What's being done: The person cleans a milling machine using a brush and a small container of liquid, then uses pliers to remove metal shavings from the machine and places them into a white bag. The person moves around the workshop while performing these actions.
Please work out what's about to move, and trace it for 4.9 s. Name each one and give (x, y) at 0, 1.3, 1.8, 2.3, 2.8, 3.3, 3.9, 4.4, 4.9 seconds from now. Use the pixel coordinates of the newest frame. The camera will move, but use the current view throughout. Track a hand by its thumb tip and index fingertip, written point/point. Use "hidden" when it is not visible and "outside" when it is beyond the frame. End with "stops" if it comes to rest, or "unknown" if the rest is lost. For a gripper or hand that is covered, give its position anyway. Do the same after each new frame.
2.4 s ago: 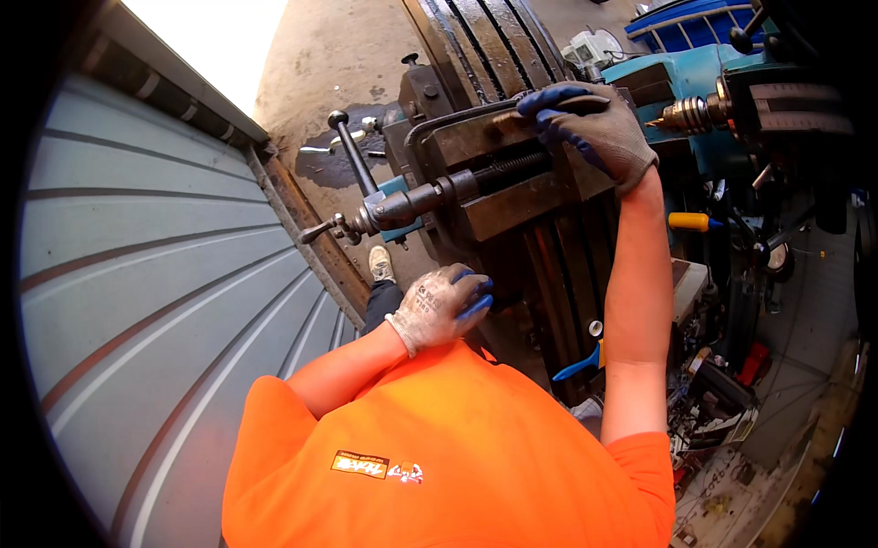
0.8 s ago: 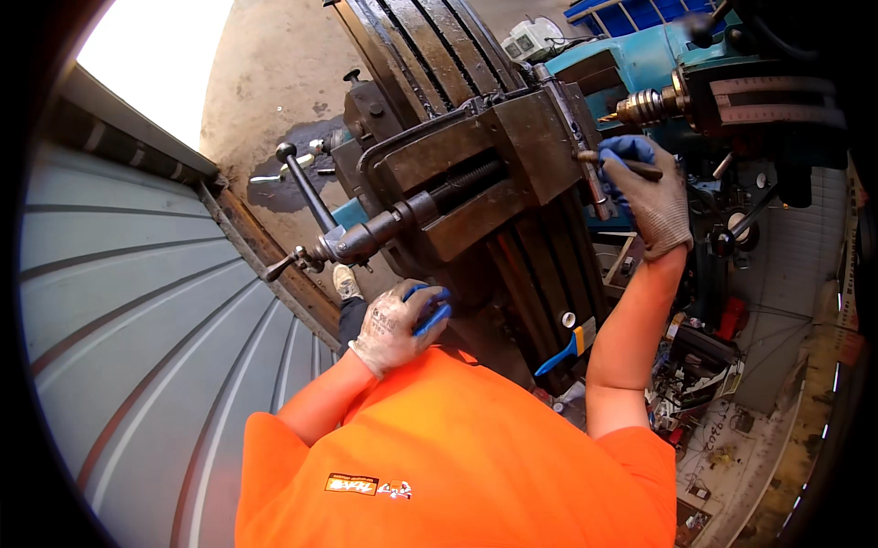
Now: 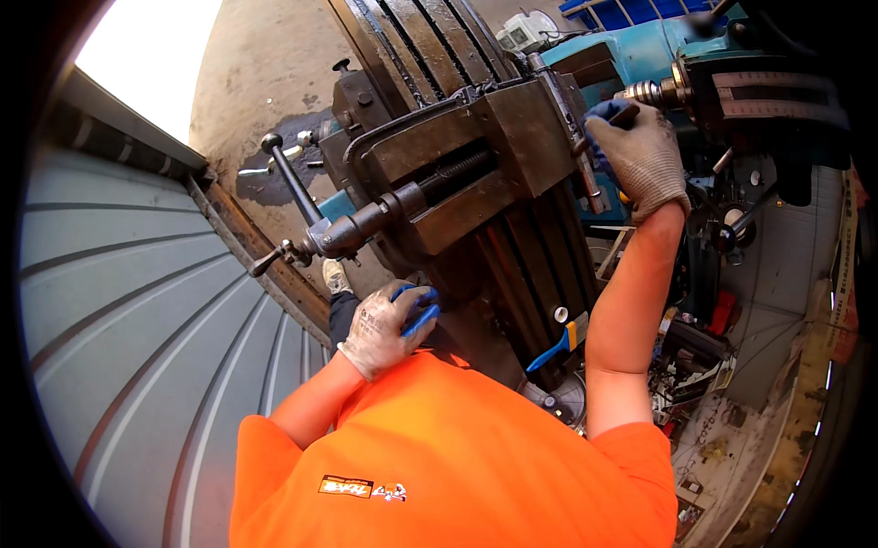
small dark-handled brush: (610, 123) (573, 86) (556, 236) (557, 252) (549, 269) (620, 219) (637, 229) (602, 96) (634, 120)
left hand: (431, 323)/(428, 294) (414, 308)/(410, 285) (410, 309)/(405, 285) (418, 310)/(414, 288) (421, 318)/(419, 295) (425, 321)/(427, 298) (438, 321)/(439, 299) (432, 330)/(426, 308) (447, 327)/(441, 308)
right hand: (584, 108)/(594, 113) (566, 79)/(556, 79) (547, 236)/(548, 214) (547, 269)/(542, 235) (541, 286)/(537, 253) (607, 217)/(610, 194) (626, 222)/(626, 206) (613, 101)/(602, 95) (638, 120)/(626, 112)

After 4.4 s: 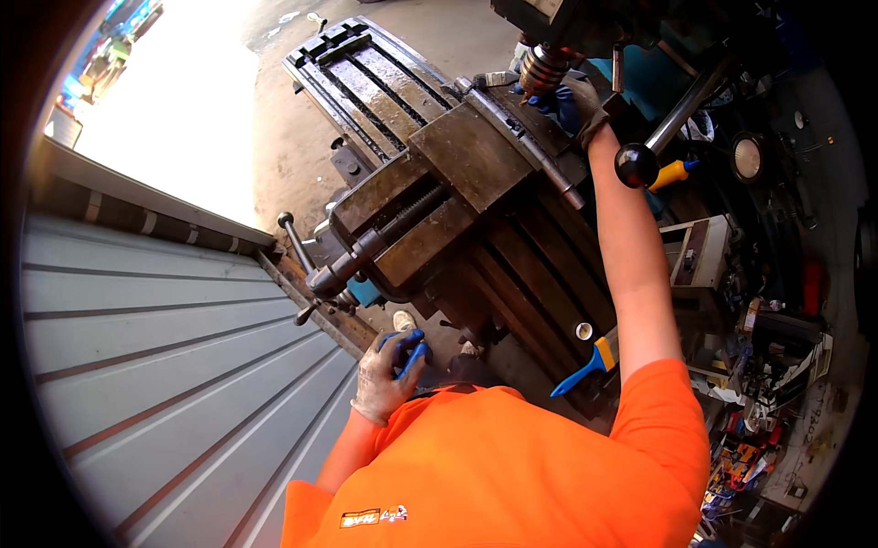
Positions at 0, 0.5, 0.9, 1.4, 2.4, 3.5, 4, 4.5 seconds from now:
small dark-handled brush: (528, 82) (575, 89) (596, 137) (582, 145) (556, 279) (555, 295) stops
vise crank handle: (298, 247) (298, 247) (298, 247) (298, 247) (310, 251) (339, 305) stops
left hand: (424, 355)/(415, 335) (440, 352)/(433, 334) (437, 350)/(430, 333) (445, 349)/(439, 332) (291, 206)/(294, 210) (361, 364)/(358, 350) (343, 333)/(378, 315) (340, 344)/(351, 320)
right hand: (548, 81)/(539, 81) (584, 87)/(571, 85) (603, 112)/(593, 116) (612, 128)/(599, 132) (541, 295)/(544, 274) (374, 366)/(360, 352) (354, 392)/(341, 380) (337, 406)/(297, 393)

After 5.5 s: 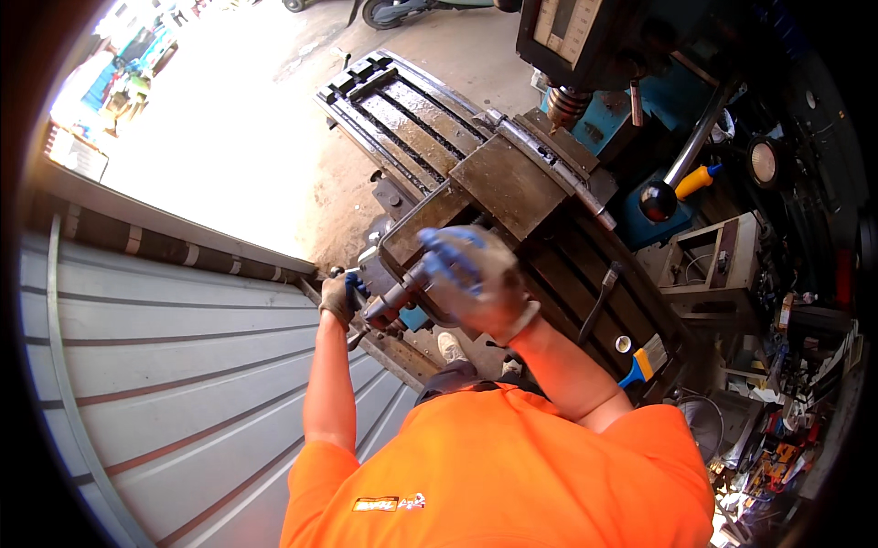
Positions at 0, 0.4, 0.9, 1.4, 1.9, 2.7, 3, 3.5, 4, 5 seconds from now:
steel shaft: (554, 164) (553, 162) (551, 165) (550, 165) (550, 168) (533, 153) (526, 148) (474, 166) (570, 227) (694, 280)
vise crank handle: (358, 296) (361, 270) (376, 312) (376, 312) (376, 312) (376, 312) (376, 312) (376, 312) hidden hidden
left hand: (354, 273)/(354, 273) (369, 244)/(366, 244) (489, 126)/(500, 115) (488, 120)/(502, 111) (491, 85)/(505, 84) (473, 115)/(478, 107) (445, 106)/(446, 96) (482, 169)/(497, 154) (600, 265)/(611, 244) (712, 302)/(711, 290)
right hand: (440, 265)/(440, 232) (591, 222)/(606, 194) (590, 218)/(600, 202) (589, 217)/(595, 204) (590, 217)/(597, 202) (583, 212)/(592, 198) (572, 208)/(587, 186) (682, 345)/(696, 326) (723, 426)/(730, 417) (719, 394)/(719, 389)

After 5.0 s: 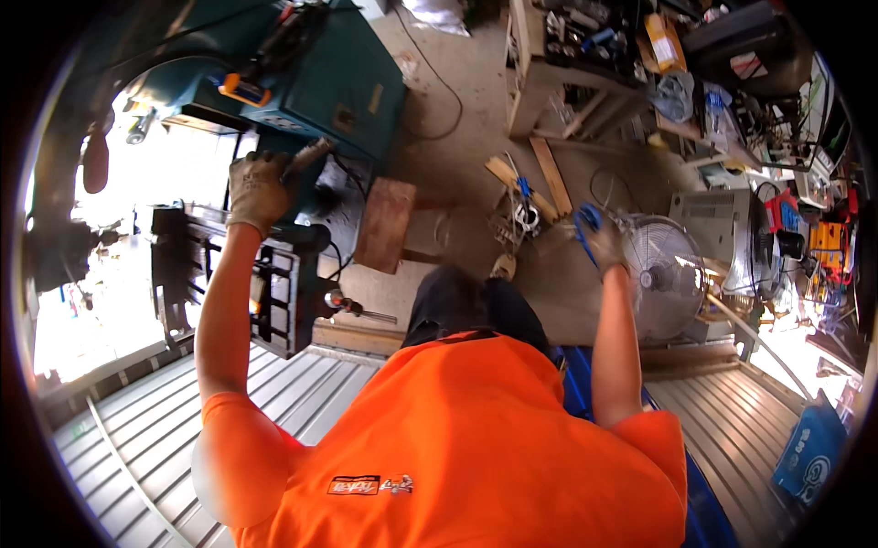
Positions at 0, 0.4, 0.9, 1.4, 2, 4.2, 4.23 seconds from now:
steel shaft: (299, 160) (408, 165) (405, 186) (395, 126) (416, 49) outside outside
blue air blow gun with long nozzle: (523, 185) (523, 185) (525, 178) (565, 164) (575, 48) outside outside
left hand: (294, 175)/(289, 164) (404, 173)/(400, 164) (403, 195)/(397, 189) (393, 149)/(386, 147) (414, 61)/(411, 64) outside outside
right hand: (584, 222)/(588, 212) (531, 203)/(538, 208) (525, 196)/(534, 190) (571, 188)/(563, 173) (579, 78)/(565, 63) outside outside

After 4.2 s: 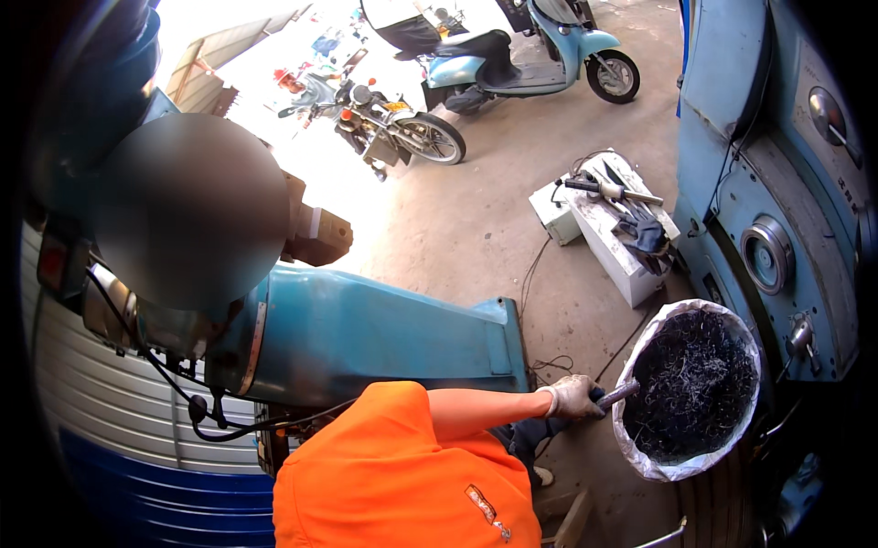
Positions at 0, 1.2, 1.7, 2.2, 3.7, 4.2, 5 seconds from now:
steel shaft: (610, 397) (627, 399) (642, 391) (648, 394) (656, 402) (672, 387) (658, 364)
blue air blow gun with long nozzle: (664, 538) (638, 502) (633, 488) (638, 491) (634, 505) (623, 514) (612, 492)
left hand: (601, 414)/(597, 409) (613, 414)/(609, 409) (629, 409)/(624, 403) (637, 411)/(634, 403) (649, 421)/(639, 414) (667, 403)/(656, 402) (662, 370)/(665, 379)
right hand: (587, 488)/(604, 478) (596, 469)/(612, 457) (599, 464)/(614, 452) (603, 471)/(617, 459) (604, 498)/(620, 486) (584, 533)/(605, 523) (573, 524)/(601, 511)

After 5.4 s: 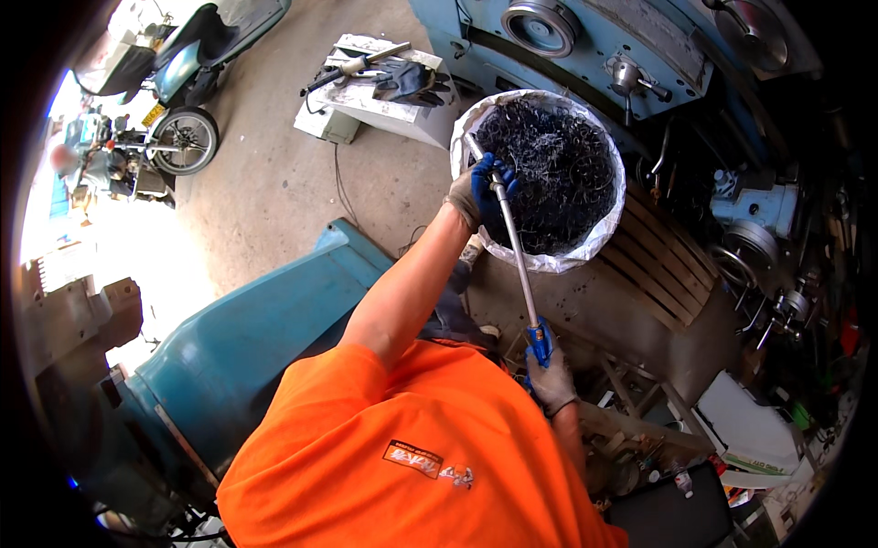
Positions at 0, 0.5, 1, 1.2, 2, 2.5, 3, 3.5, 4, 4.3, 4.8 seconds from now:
steel shaft: (479, 156) (496, 165) (500, 167) (497, 163) (486, 165) (490, 165) (488, 168) (486, 172) stops
blue air blow gun with long nozzle: (531, 304) (541, 305) (540, 298) (535, 301) (526, 313) (528, 302) (529, 301) (528, 286) (538, 273) (537, 270) (531, 285)
left hand: (488, 153)/(496, 162) (515, 176)/(513, 184) (512, 174)/(511, 178) (508, 164)/(510, 173) (483, 152)/(499, 165) (480, 153)/(498, 166) (486, 166)/(495, 175) (478, 168)/(490, 182) (478, 174)/(481, 175) (486, 184)/(476, 172) (486, 185)/(472, 158)
right hand: (531, 351)/(542, 320) (537, 348)/(541, 325) (538, 343)/(542, 322) (535, 344)/(538, 323) (525, 356)/(535, 328) (528, 346)/(534, 334) (524, 346)/(535, 328) (529, 325)/(536, 304) (533, 316)/(540, 293) (536, 315)/(544, 293) (536, 330)/(544, 327)

